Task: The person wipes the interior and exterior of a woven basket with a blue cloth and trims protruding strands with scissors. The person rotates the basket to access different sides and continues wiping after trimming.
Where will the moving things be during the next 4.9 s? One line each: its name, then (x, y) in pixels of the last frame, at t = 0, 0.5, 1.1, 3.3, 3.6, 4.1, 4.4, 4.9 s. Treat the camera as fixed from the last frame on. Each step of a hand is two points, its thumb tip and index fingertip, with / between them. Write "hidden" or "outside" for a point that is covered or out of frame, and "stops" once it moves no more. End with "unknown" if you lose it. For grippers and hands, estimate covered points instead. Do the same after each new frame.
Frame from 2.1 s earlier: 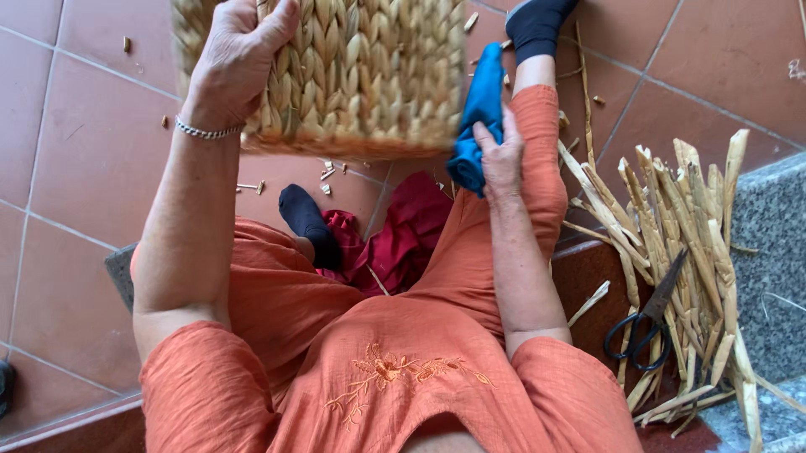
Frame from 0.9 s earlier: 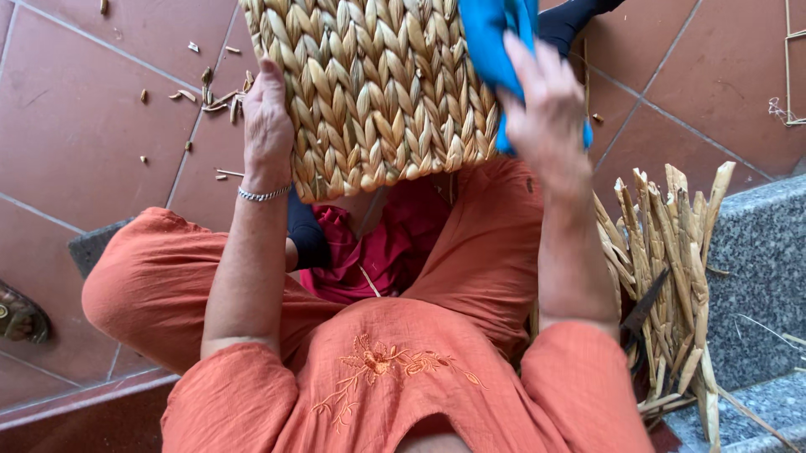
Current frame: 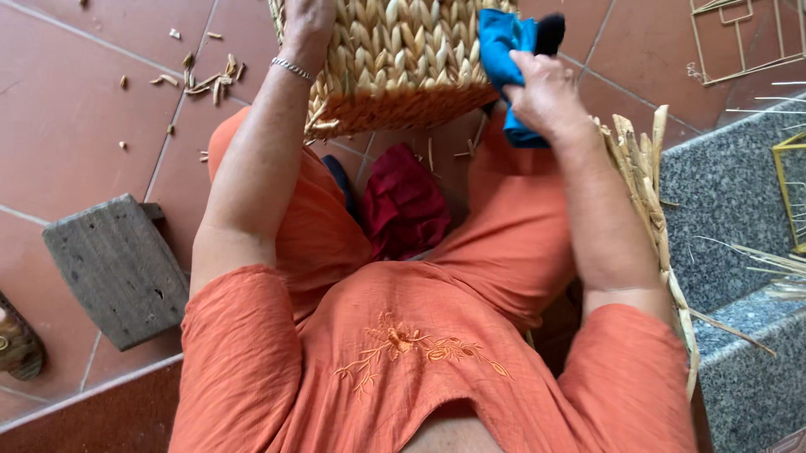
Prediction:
woven basket: (397, 53) (382, 50) outside (435, 77) (436, 94) (482, 79) (518, 68) (486, 85)
blue cloth: (509, 65) (507, 95) (634, 12) hidden (576, 94) (631, 126) (667, 123) (608, 114)
left hand: outside outside (421, 44)/(431, 38) (365, 93)/(386, 98) (283, 17)/(331, 10) outside (451, 35)/(432, 79) (451, 177)/(457, 164)
right hand: (506, 91)/(511, 54) (509, 122)/(519, 79) outside unknown

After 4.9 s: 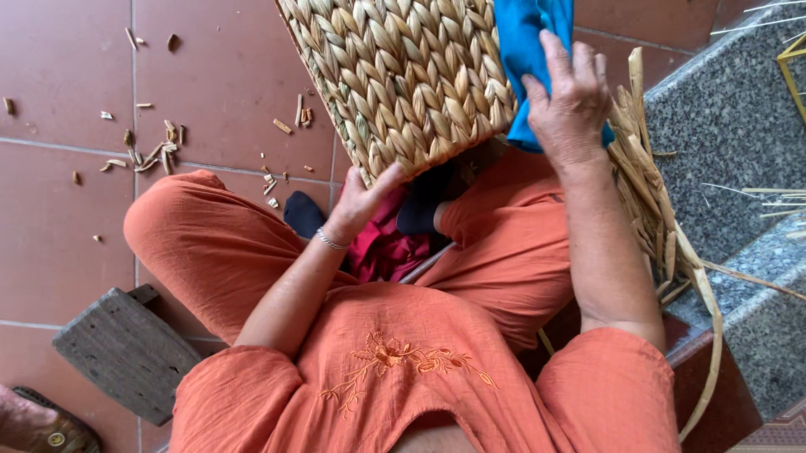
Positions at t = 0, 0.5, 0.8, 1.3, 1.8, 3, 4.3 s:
woven basket: (403, 69) (401, 75) (394, 72) (394, 56) (396, 57) (407, 71) (406, 53)
blue cloth: (535, 63) (455, 95) (506, 81) (478, 24) (488, 14) (445, 46) (549, 46)
left hand: (396, 172)/(401, 156) (370, 155)/(385, 147) (359, 149)/(379, 139) (362, 145)/(391, 153) (342, 141)/(374, 135) (343, 109)/(378, 107) unknown
right hand: (523, 83)/(544, 35) (482, 108)/(465, 79) (505, 106)/(507, 69) (475, 43)/outside (480, 34)/outside (441, 45)/(445, 16) (526, 63)/(572, 23)

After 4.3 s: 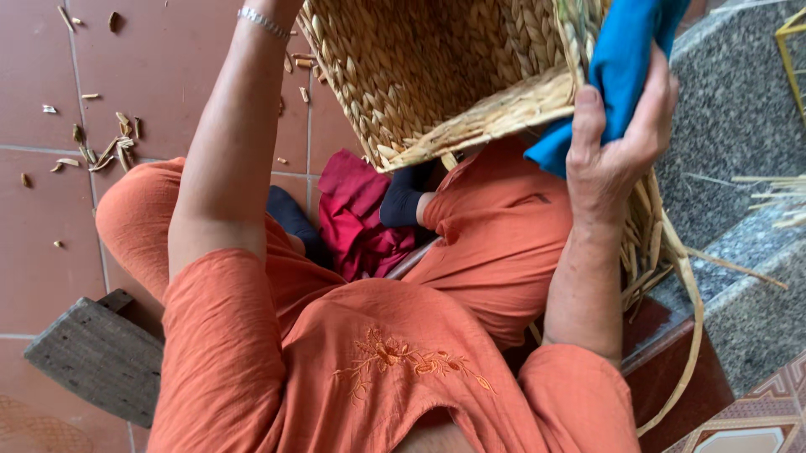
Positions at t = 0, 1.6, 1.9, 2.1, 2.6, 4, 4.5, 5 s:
woven basket: (447, 63) (338, 71) (339, 81) (350, 102) (396, 122) (403, 4) (382, 51) (432, 92)
blue cloth: (617, 78) hidden hidden (499, 99) (314, 226) outside (421, 214) (365, 139)

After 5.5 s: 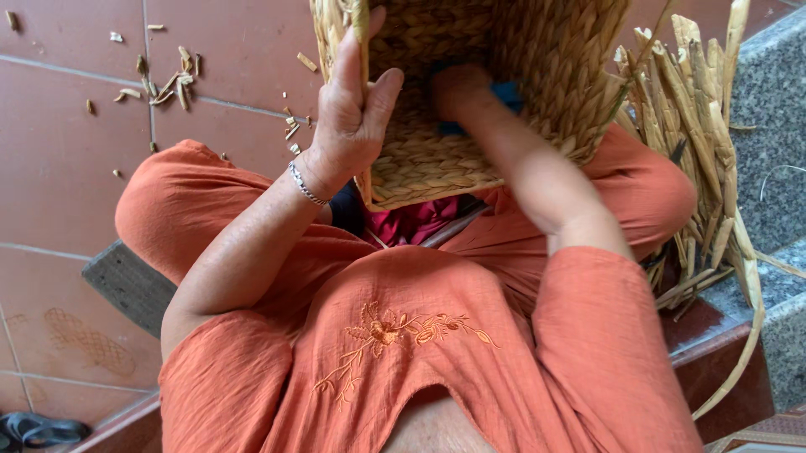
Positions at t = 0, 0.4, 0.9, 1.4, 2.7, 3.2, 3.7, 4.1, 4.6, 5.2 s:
woven basket: (466, 82) (446, 73) (439, 80) (391, 29) outside (492, 67) outside outside outside outside
blue cloth: (479, 96) (460, 104) (530, 44) (534, 109) (627, 59) outside (503, 52) (525, 39) (361, 95) (489, 257)
left hand: (389, 79)/(356, 17) (381, 80)/(353, 19) (366, 81)/(333, 22) (297, 39)/(286, 5) outside outside outside outside outside (326, 31)/(326, 18)
right hand: (435, 102)/(440, 97) (456, 114)/(450, 108) (486, 62)/(490, 37) (485, 127)/(487, 120) (634, 120)/(687, 82) outside (468, 122)/(530, 92) (487, 73)/(533, 56) (355, 99)/(390, 75) (489, 268)/(505, 251)

